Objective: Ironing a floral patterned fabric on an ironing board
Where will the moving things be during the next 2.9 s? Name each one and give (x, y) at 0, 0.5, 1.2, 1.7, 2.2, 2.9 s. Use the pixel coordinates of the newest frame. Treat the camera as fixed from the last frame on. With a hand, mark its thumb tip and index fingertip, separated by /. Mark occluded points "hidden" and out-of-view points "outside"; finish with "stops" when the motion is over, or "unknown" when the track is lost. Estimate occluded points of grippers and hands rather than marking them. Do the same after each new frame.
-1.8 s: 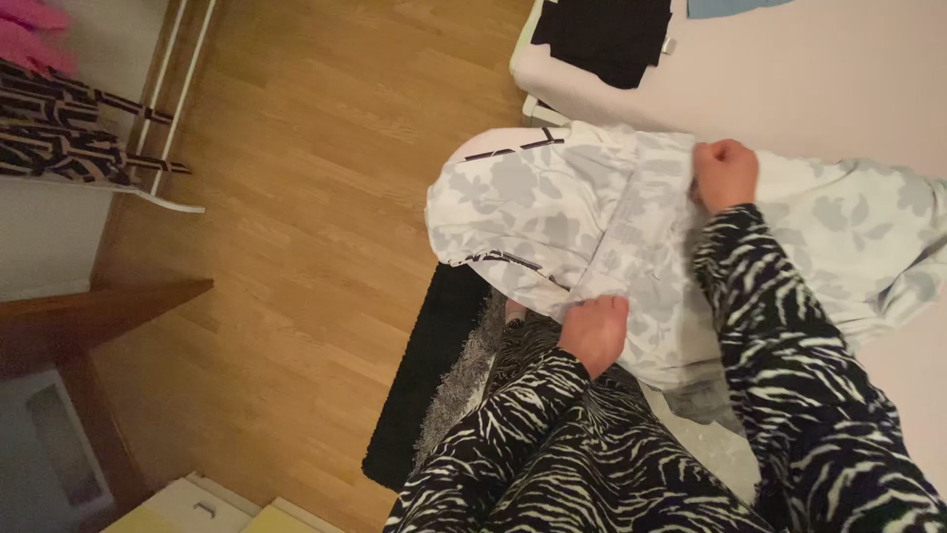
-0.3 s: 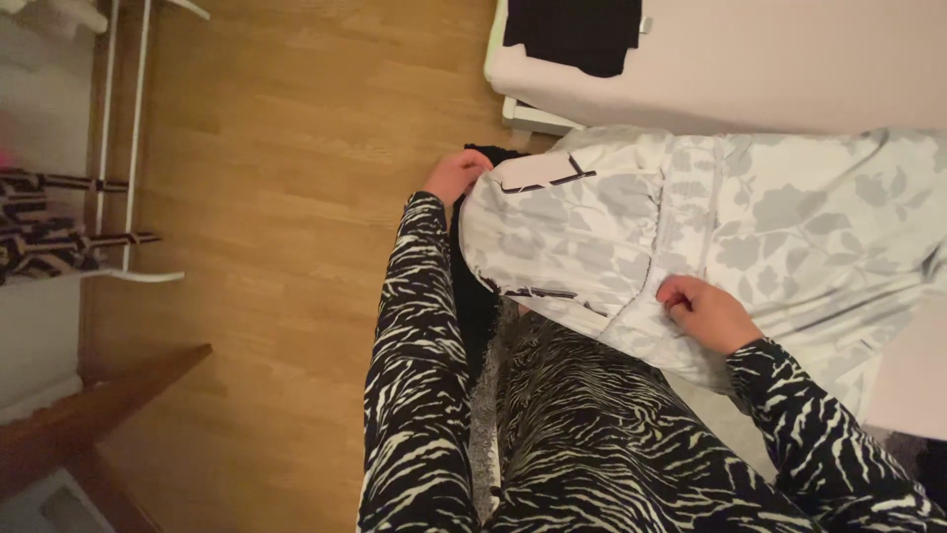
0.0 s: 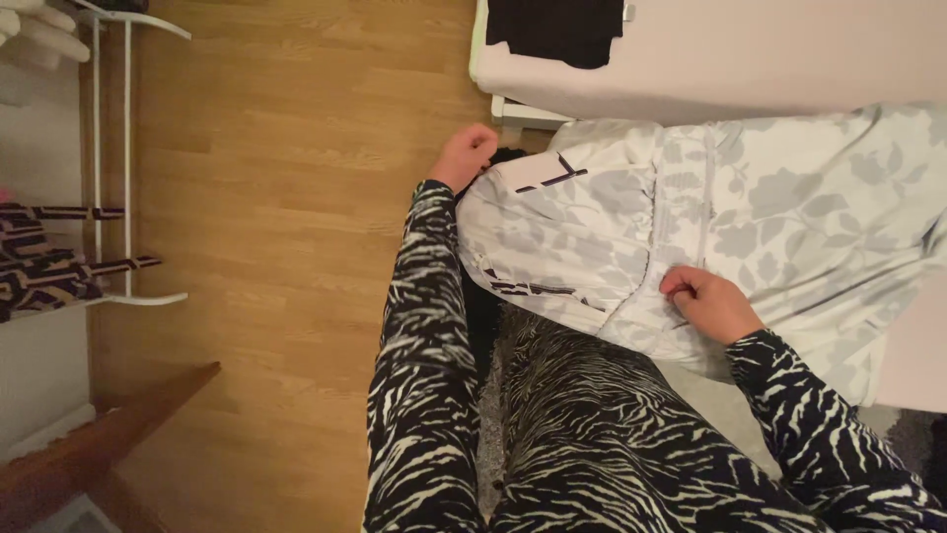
white and grey floral dress: (710, 225) (712, 236) (730, 240) (706, 245) (712, 240) (713, 238)
left hand: (496, 142)/(497, 142) (620, 302)/(620, 296) (659, 328)/(652, 329) (655, 335)/(654, 331) (655, 371)/(655, 346) (679, 345)/(668, 338)
right hand: (678, 297)/(663, 292) (730, 172)/(720, 171) (721, 131)/(701, 130) (770, 103)/(743, 105) (798, 104)/(785, 113) (803, 91)/(777, 95)

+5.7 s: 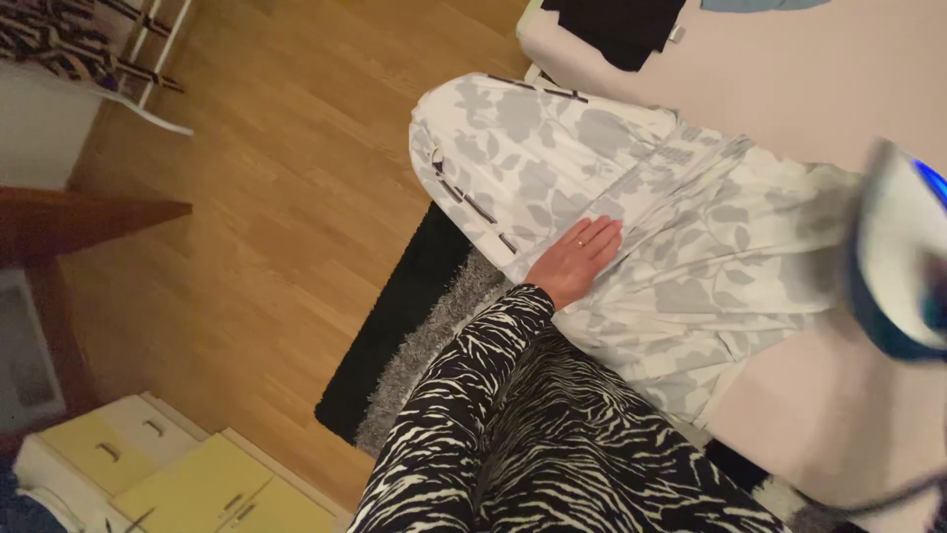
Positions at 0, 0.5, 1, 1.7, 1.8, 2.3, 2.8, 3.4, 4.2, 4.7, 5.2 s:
white and grey floral dress: (651, 244) (626, 255) (601, 251) (633, 198) (632, 196) (639, 191) (632, 180) (632, 174) (621, 184) (622, 174) (616, 177)
blue and white steam iron: hidden (513, 165) (526, 182) (497, 198) (490, 208) (499, 207) (488, 180) (466, 175) (482, 194) (485, 187) (461, 169)
left hand: (598, 261)/(621, 238) (597, 293)/(602, 282) (511, 232)/(491, 238) (501, 254)/(502, 258) (492, 247)/(492, 251) (436, 155)/(431, 164) (408, 170)/(411, 173) (413, 171)/(415, 173) stops

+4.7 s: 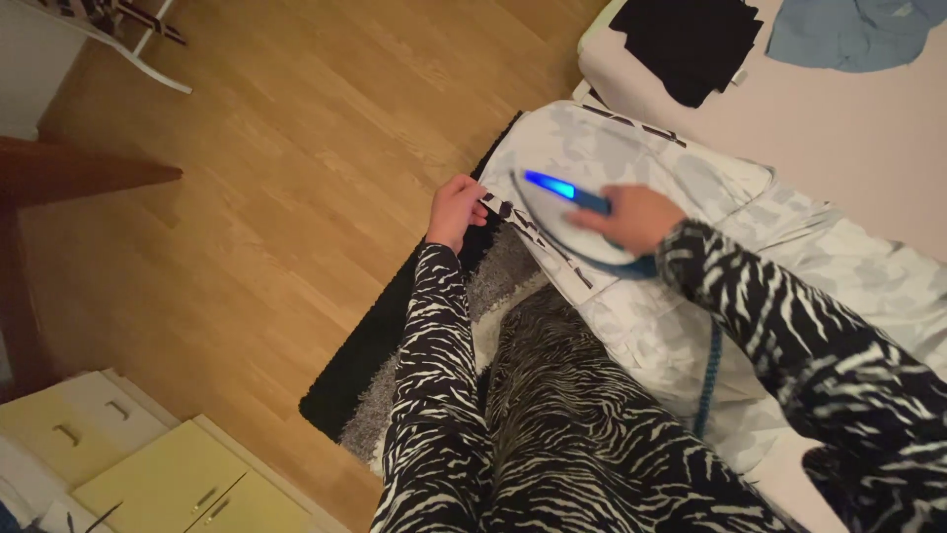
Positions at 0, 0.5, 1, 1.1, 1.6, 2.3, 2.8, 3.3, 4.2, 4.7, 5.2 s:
white and grey floral dress: (732, 230) (719, 230) (682, 284) (677, 287) (677, 296) (739, 236) (724, 241) (742, 232) (676, 319) (666, 313) (663, 273)
blue and white steam iron: (583, 222) (551, 197) (645, 187) (638, 188) (619, 205) (631, 214) (611, 228) (598, 189) (692, 244) (723, 289) (573, 166)
left hand: (484, 191)/(482, 194) (483, 190)/(482, 192) (486, 195)/(485, 197) (529, 234)/(523, 231) (598, 315)/(597, 309) (506, 235)/(496, 235) (475, 174)/(470, 183) (479, 180)/(476, 191) (466, 190)/(470, 205) (513, 125)/(502, 131) (490, 205)/(494, 205)
right hand: (566, 220)/(604, 224) (533, 188)/(571, 191) (627, 173)/(664, 196) (619, 173)/(661, 197) (604, 193)/(636, 216) (621, 192)/(641, 219) (599, 220)/(627, 238) (573, 172)/(606, 191) (691, 237)/(730, 274) (718, 281)/(757, 318) (550, 164)/(594, 163)

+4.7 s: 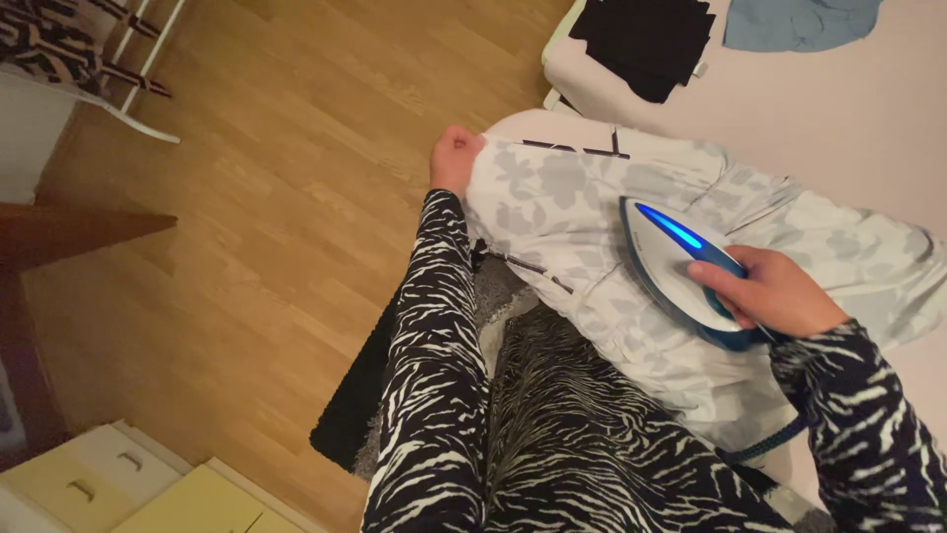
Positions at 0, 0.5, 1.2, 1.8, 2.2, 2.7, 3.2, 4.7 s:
white and grey floral dress: (651, 303) (638, 265) (671, 253) (656, 254) (658, 254) (659, 255) (669, 255) (641, 258)
blue and white steam iron: (691, 272) (537, 171) (550, 183) (537, 163) (533, 157) (537, 166) (544, 190) (718, 259)
left hand: (482, 139)/(472, 146) (465, 217)/(469, 216) (466, 221)/(466, 226) (453, 220)/(458, 224) (454, 220)/(457, 225) (451, 220)/(459, 225) (456, 224)/(461, 229) (469, 159)/(466, 159)
right hand: (685, 265)/(727, 297) (514, 171)/(558, 165) (516, 180)/(570, 170) (499, 156)/(555, 158) (500, 152)/(550, 150) (504, 163)/(555, 160) (514, 190)/(564, 178) (745, 248)/(729, 274)

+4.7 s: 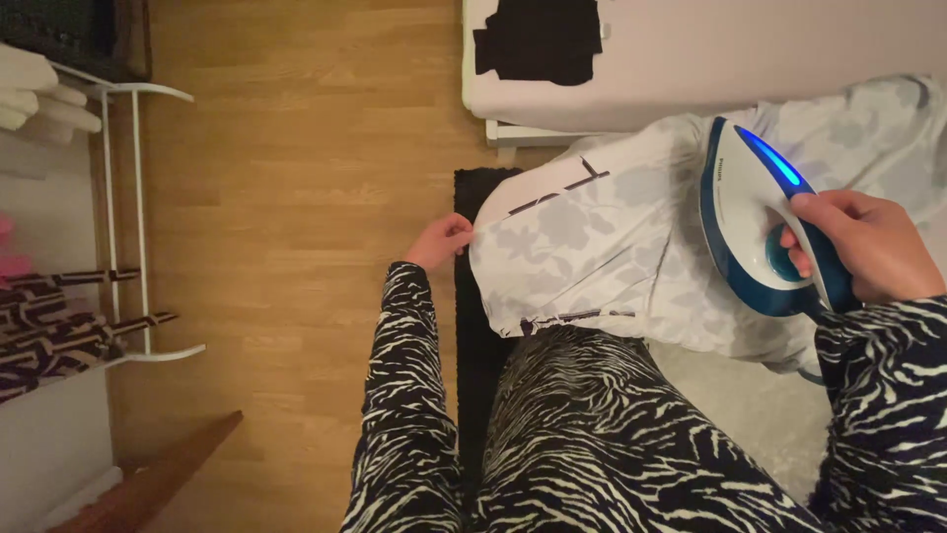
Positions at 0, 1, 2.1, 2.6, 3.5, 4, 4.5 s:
white and grey floral dress: (681, 237) (679, 234) (701, 238) (709, 227) (735, 210) (730, 207) (703, 210)
blue and white steam iron: (769, 219) (753, 273) (828, 308) hidden hidden hidden hidden
left hand: (472, 237)/(469, 237) (463, 249)/(468, 270) (456, 243)/(462, 243) (509, 225)/(513, 227) (560, 167)/(544, 164) (493, 115)/(487, 107) (469, 230)/(467, 228)
right hand: (790, 198)/(789, 227) (767, 255)/(769, 294) (845, 284)/(835, 312) unknown

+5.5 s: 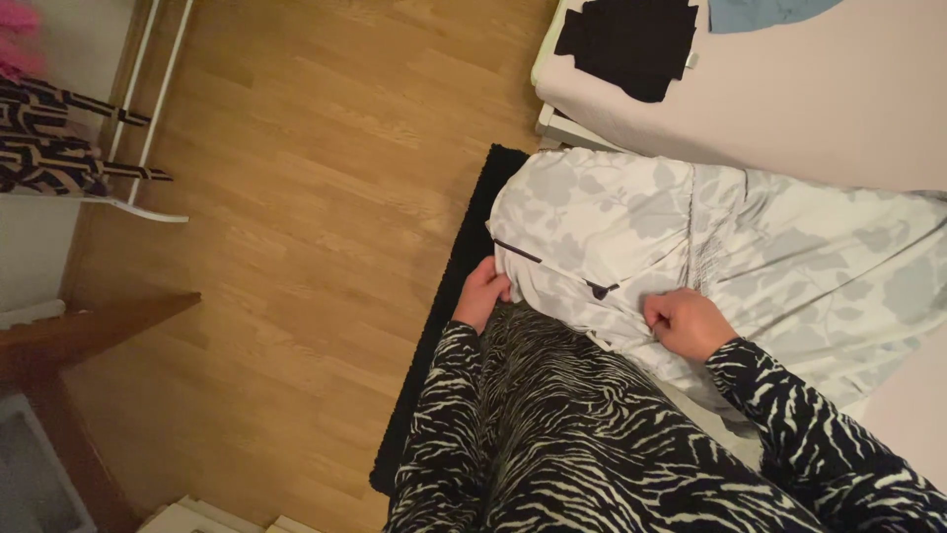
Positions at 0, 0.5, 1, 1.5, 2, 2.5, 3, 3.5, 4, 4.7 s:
white and grey floral dress: (718, 266) (717, 263) (729, 268) (731, 272) (726, 273) (727, 273) (729, 274) (749, 272) (750, 271) (739, 286)
left hand: (507, 282)/(511, 269) (471, 325)/(470, 317) (489, 241)/(493, 236) (482, 270)/(478, 267) (491, 278)/(489, 278) (492, 280)/(489, 279) (547, 273)/(552, 272) (722, 316)/(728, 304) (676, 348)/(674, 344) (712, 343)/(683, 291)
right hand: (652, 324)/(655, 325) (640, 301)/(644, 301) (674, 319)/(669, 324) (675, 326)/(671, 332) (687, 347)/(685, 353) (695, 345)/(693, 352) (695, 351)/(699, 356) (708, 362)/(697, 358) (715, 353)/(700, 350) (922, 340)/(939, 315)

